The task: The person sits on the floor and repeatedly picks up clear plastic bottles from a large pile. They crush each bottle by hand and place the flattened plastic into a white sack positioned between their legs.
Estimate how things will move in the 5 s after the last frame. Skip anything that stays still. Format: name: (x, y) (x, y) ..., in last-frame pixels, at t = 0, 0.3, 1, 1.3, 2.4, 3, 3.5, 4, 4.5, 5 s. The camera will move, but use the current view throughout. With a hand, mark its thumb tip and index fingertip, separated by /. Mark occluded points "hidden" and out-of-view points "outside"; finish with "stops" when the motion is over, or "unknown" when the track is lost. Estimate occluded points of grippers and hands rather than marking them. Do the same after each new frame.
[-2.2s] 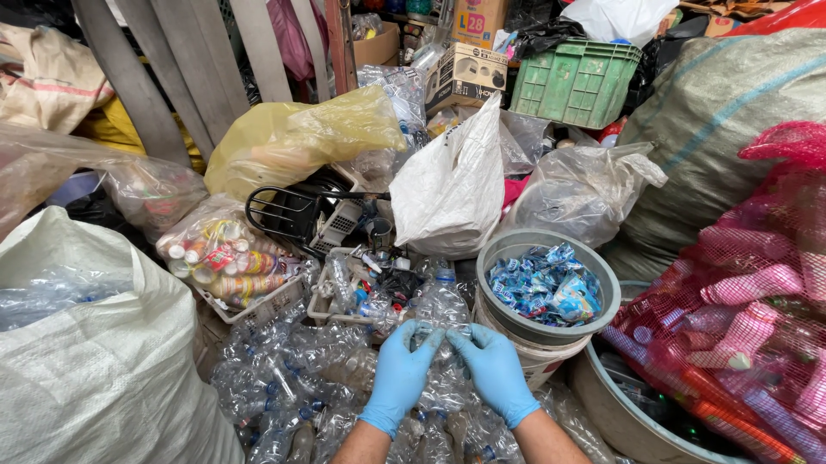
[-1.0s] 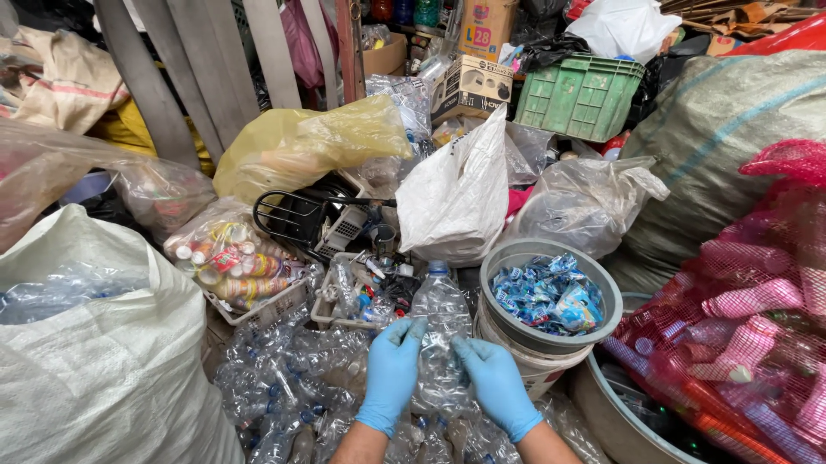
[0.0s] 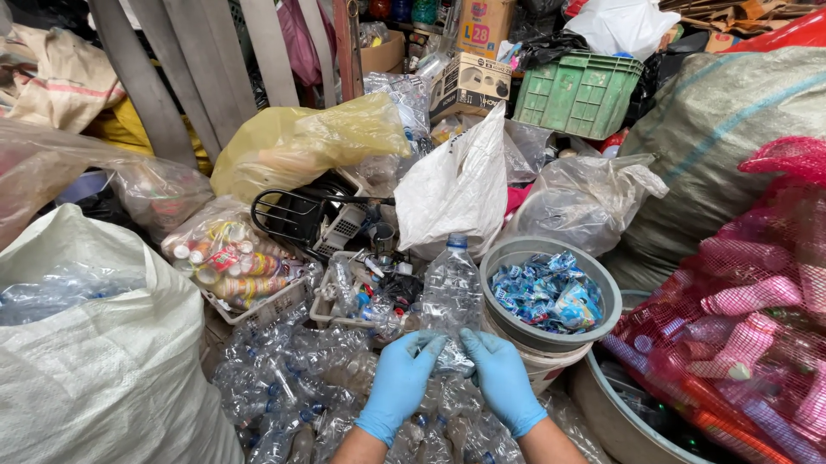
clear plastic bottle with blue neck ring: (450, 308) (463, 324) (480, 341) (448, 354) (435, 357) (421, 350) (431, 342) (402, 334) (389, 337) (387, 342)
left hand: (442, 338)/(446, 341) (450, 357)/(454, 344) (463, 366)/(461, 358) (447, 350)/(450, 346) (435, 337)/(430, 351) (395, 314)/(407, 310) (433, 349)/(421, 323) (401, 330)/(439, 317) (398, 335)/(424, 323) (385, 335)/(418, 332)
right hand: (462, 330)/(470, 359) (472, 325)/(460, 329) (494, 321)/(483, 315) (464, 339)/(453, 352) (448, 339)/(440, 374) (423, 359)/(418, 378) (428, 356)/(434, 375) (424, 361)/(428, 391) (417, 376)/(426, 400) (410, 383)/(406, 400)

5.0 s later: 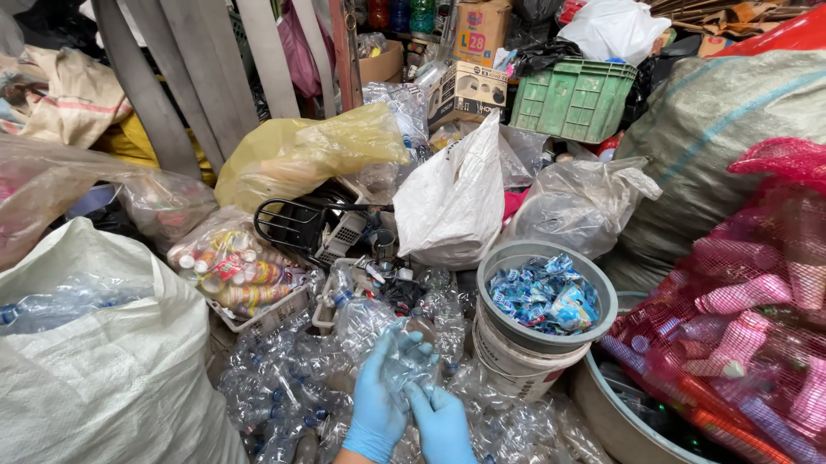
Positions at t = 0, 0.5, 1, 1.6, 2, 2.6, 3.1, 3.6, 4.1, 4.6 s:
clear plastic bottle with blue neck ring: (385, 345) (393, 331) (381, 328) (376, 332) (377, 326) (417, 342) (434, 326) (437, 326) (416, 331) (396, 356)
left hand: (382, 338)/(414, 335) (398, 337)/(422, 328) (374, 328)/(409, 329) (365, 322)/(395, 354) (351, 317)/(399, 329) (404, 329)/(446, 342) (460, 372)/(457, 364) (457, 364)/(459, 367) (433, 335)/(443, 344) (391, 311)/(396, 317)
right hand: (408, 386)/(404, 403) (410, 380)/(421, 424) (407, 374)/(416, 409) (406, 394)/(430, 415) (423, 375)/(408, 408) (426, 384)/(403, 410) (420, 375)/(413, 370) (425, 374)/(417, 373) (419, 374)/(428, 396) (401, 399)/(421, 418)

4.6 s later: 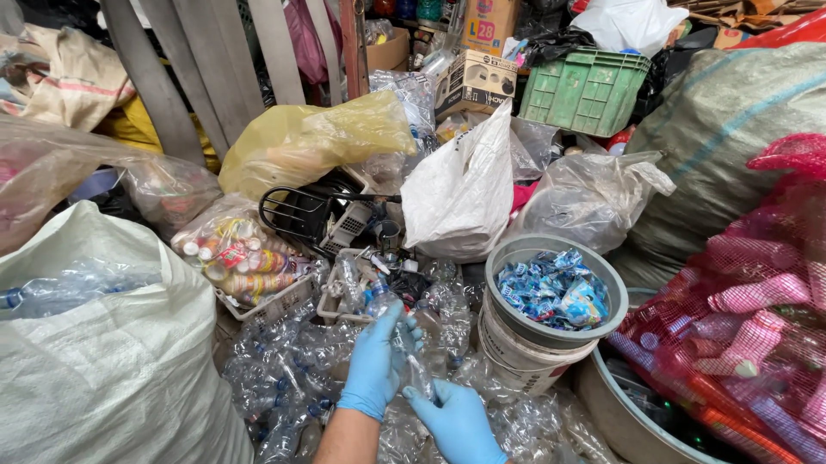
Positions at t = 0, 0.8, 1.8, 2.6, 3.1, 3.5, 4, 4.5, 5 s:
clear plastic bottle with blue neck ring: (404, 348) (396, 348) (451, 316) (440, 315) (412, 359) (408, 365) (408, 368) (415, 375) (458, 357)
left hand: (400, 303)/(404, 308) (381, 295)/(376, 300) (475, 371)/(481, 362) (461, 363)/(466, 364) (391, 315)/(407, 318) (368, 305)/(392, 307) (375, 296)/(384, 340) (392, 310)/(392, 354) (463, 343)/(456, 330)
right hand: (408, 390)/(428, 410) (399, 403)/(435, 422) (435, 367)/(441, 394) (425, 378)/(422, 397) (424, 421)/(461, 429) (413, 434)/(447, 443) (413, 427)/(442, 430) (413, 410)/(433, 422) (464, 360)/(472, 371)

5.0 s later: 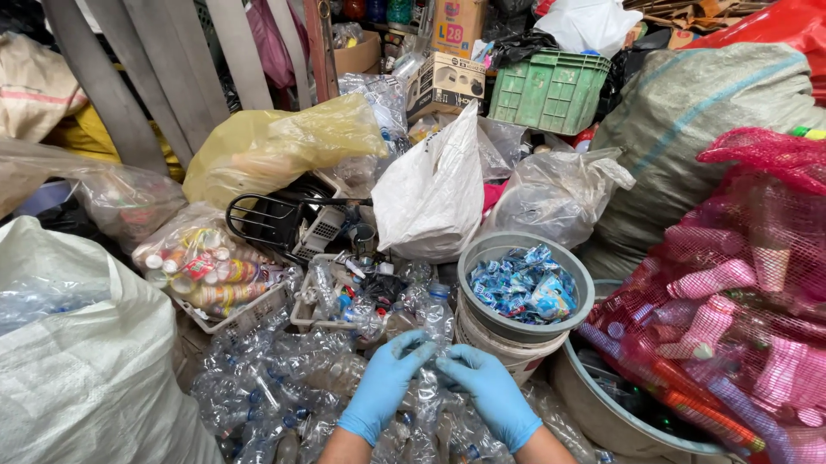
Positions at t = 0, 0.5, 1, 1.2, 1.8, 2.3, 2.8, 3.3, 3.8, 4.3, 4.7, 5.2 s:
clear plastic bottle with blue neck ring: (429, 358) (432, 371) (429, 368) (426, 368) (429, 369) (442, 378) (435, 370) (440, 374) (440, 374) (435, 374) stops
left hand: (433, 344)/(427, 330) (428, 350)/(429, 337) (404, 347)/(427, 328) (401, 353)/(429, 326) (442, 367)/(438, 340) (454, 388)/(448, 354) (450, 382)/(429, 347) (460, 389)/(442, 348) (454, 389)/(444, 350) (449, 382)/(430, 351) (442, 387)/(432, 358) (440, 370)/(429, 346)
right hand: (435, 361)/(442, 371) (437, 352)/(432, 350) (457, 332)/(410, 345) (439, 349)/(432, 353) (442, 355)/(419, 340) (462, 342)/(450, 347) (461, 335)/(443, 335) (458, 347)/(436, 333) (458, 350)/(432, 346) (451, 343)/(434, 346) (451, 343)/(434, 345) (449, 340)/(440, 355)

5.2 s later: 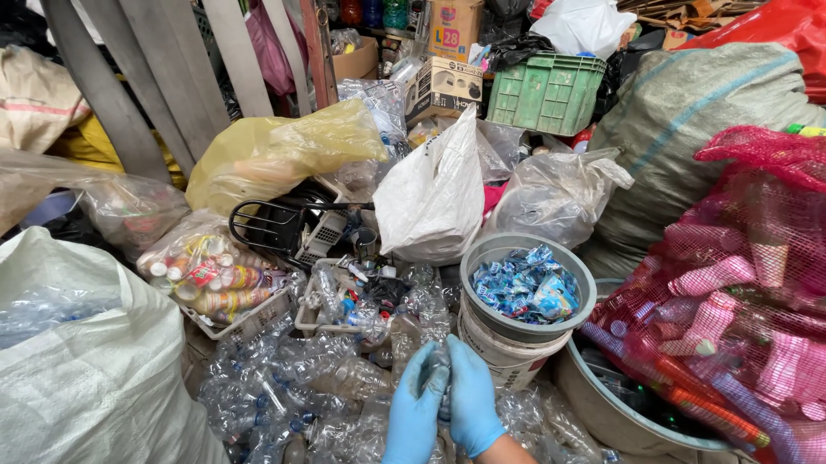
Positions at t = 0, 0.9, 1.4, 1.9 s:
clear plastic bottle with blue neck ring: (438, 376) (437, 374) (416, 378) hidden
left hand: (445, 368)/(433, 345) (424, 357)/(444, 357) (404, 363)/(423, 355) (444, 412)/(453, 396)
right hand: (453, 338)/(445, 354) (443, 357)/(439, 371) (420, 369)/(417, 371) (453, 437)/(446, 426)

